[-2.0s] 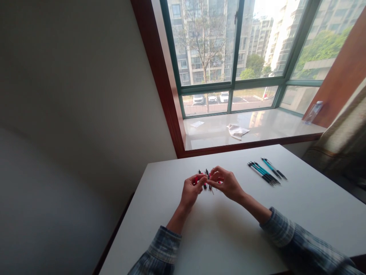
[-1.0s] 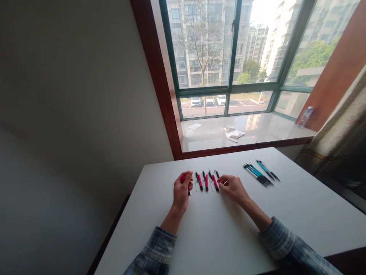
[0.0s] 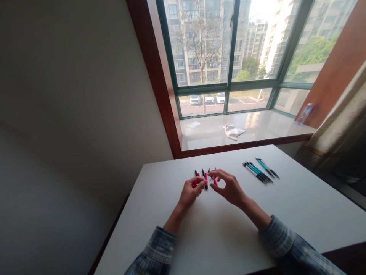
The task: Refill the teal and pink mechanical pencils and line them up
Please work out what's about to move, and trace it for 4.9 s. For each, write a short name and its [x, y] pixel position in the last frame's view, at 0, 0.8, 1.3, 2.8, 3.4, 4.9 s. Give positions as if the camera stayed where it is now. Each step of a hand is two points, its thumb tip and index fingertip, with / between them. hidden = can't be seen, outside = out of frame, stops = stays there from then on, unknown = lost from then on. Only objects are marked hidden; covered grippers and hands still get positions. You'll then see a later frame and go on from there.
pink pencil barrel: [196, 183] [195, 183] [194, 180] [209, 177] [229, 173] [217, 179]
left hand: [208, 181]/[207, 184] [206, 180]/[208, 181] [203, 177]/[205, 177] [209, 181]/[207, 179] [207, 181]/[206, 180] [211, 184]/[209, 184]
right hand: [212, 184]/[208, 176] [216, 172]/[211, 165] [218, 172]/[213, 166] [214, 169]/[214, 169] [232, 173]/[235, 174] [215, 183]/[213, 181]

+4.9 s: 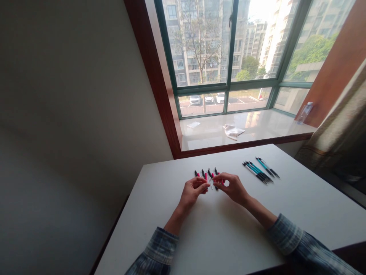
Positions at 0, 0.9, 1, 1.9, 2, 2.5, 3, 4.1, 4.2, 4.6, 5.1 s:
pink pencil barrel: [216, 180] [221, 182] [221, 183] stops
grey pencil barrel: [274, 173] [274, 173] [274, 173] hidden hidden hidden hidden [196, 199] [197, 198] [204, 183] [201, 185]
left hand: [210, 184]/[208, 184] [205, 179]/[206, 178] [205, 179]/[206, 178] [203, 176]/[205, 180] [203, 177]/[205, 180] [202, 177]/[204, 181] [201, 176]/[203, 181] [207, 180]/[209, 183] [208, 180]/[209, 184] [210, 181]/[206, 184] [206, 183]/[205, 186]
right hand: [215, 183]/[213, 181] [217, 175]/[214, 179] [216, 175]/[215, 179] [259, 163]/[258, 162] [262, 166]/[261, 164] [271, 163]/[270, 162] [269, 164]/[269, 162] [208, 176]/[209, 178] [208, 174]/[209, 178] [209, 175]/[210, 178] [210, 179]/[207, 172]

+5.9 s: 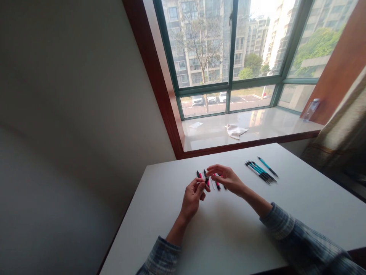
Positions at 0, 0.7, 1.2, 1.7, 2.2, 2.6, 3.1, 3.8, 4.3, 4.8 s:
grey pencil barrel: [204, 185] [204, 186] [203, 183] [202, 183] [208, 186] [208, 186] [207, 183] [209, 185] [208, 188] [209, 190]
black pencil grip: [206, 180] [207, 181] [205, 178] [204, 176] [214, 182] [213, 182] [209, 176] stops
small metal pencil tip: [209, 175] [220, 161] [221, 166] stops
left hand: [206, 182]/[206, 184] [206, 182]/[205, 184] [207, 184]/[204, 181] [205, 182]/[203, 179] [212, 186]/[211, 187] [211, 185]/[213, 190] [210, 183]/[211, 186] [211, 183]/[214, 188] stops
right hand: [210, 178]/[207, 171] [221, 163]/[220, 157] [223, 168]/[219, 164] [221, 166]/[222, 166] [210, 176]/[221, 184] [210, 176]/[221, 184] [211, 176]/[209, 173] [212, 177]/[208, 165] stops

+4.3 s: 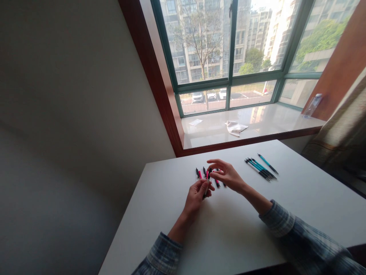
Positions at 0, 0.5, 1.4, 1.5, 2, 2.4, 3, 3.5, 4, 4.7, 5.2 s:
grey pencil barrel: [206, 186] [207, 188] [208, 189] [207, 189] [210, 187] [207, 186] [207, 186] [207, 186] [207, 184] [203, 171] [198, 172]
black pencil grip: [209, 173] [210, 174] [210, 174] [210, 171] [225, 153] [228, 166] [224, 167] stops
thin pencil refill: hidden hidden hidden hidden hidden hidden hidden hidden [209, 178] [220, 180] [211, 180]
left hand: [209, 181]/[213, 187] [209, 181]/[213, 186] [208, 181]/[215, 188] [208, 181]/[214, 189] [210, 184]/[215, 188] [210, 184]/[214, 188] [210, 183]/[214, 187] [210, 183]/[213, 187] [210, 182]/[213, 184] [214, 169]/[214, 168] [210, 170]/[210, 173]
right hand: [210, 174]/[206, 163] [211, 174]/[208, 163] [211, 175]/[207, 162] [212, 172]/[207, 160] [227, 152]/[224, 143] [226, 168]/[225, 164] [227, 173]/[221, 158] [226, 173]/[221, 158] [210, 180]/[208, 181] [218, 177]/[217, 174] [214, 189]/[214, 188]

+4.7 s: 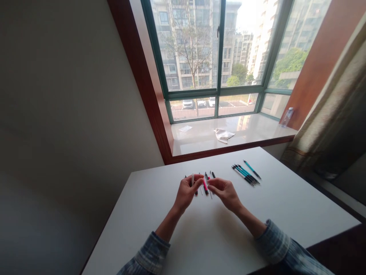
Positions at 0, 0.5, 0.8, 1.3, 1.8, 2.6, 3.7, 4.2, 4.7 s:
grey pencil barrel: [193, 181] [188, 182] [176, 180] [180, 181] [182, 182] [187, 185] [189, 186] stops
thin pencil refill: [209, 189] [201, 190] [212, 186] [212, 184] [212, 184] hidden hidden hidden hidden
left hand: [204, 178]/[204, 177] [200, 180]/[200, 183] [187, 174]/[188, 174] [191, 176]/[192, 179] [193, 177]/[193, 178] [197, 181]/[199, 181] [199, 183]/[202, 188] [197, 181]/[200, 179] [189, 177]/[197, 177]
right hand: [208, 187]/[207, 183] [204, 199]/[204, 198] [213, 190]/[213, 190] [215, 186]/[214, 186] [214, 185]/[214, 186] [216, 176]/[205, 168] [198, 187]/[193, 180] [211, 177]/[205, 169] [203, 181]/[203, 180]

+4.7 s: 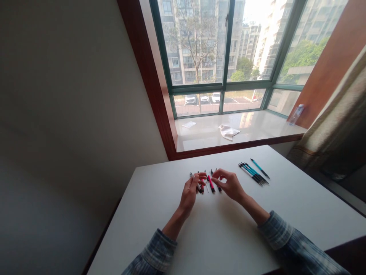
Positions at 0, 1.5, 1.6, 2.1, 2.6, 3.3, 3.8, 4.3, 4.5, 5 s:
grey pencil barrel: [198, 185] [226, 162] [231, 166] [232, 179] [226, 182] [219, 182] [218, 179] [224, 184] stops
left hand: [199, 175]/[205, 174] [209, 183]/[207, 181] [208, 183]/[207, 180] [208, 183]/[206, 181] [209, 183]/[207, 182] [213, 186]/[213, 184] [214, 186]/[213, 181] [209, 182]/[207, 178] [209, 182]/[207, 178] [204, 177]/[204, 180]
right hand: [212, 179]/[212, 178] [231, 168]/[233, 167] [234, 170]/[237, 171] [233, 185]/[234, 185] [230, 187]/[228, 186] [217, 186]/[216, 183] [218, 179]/[216, 179] [219, 176]/[218, 178] [220, 177]/[218, 178] [249, 164]/[248, 165]

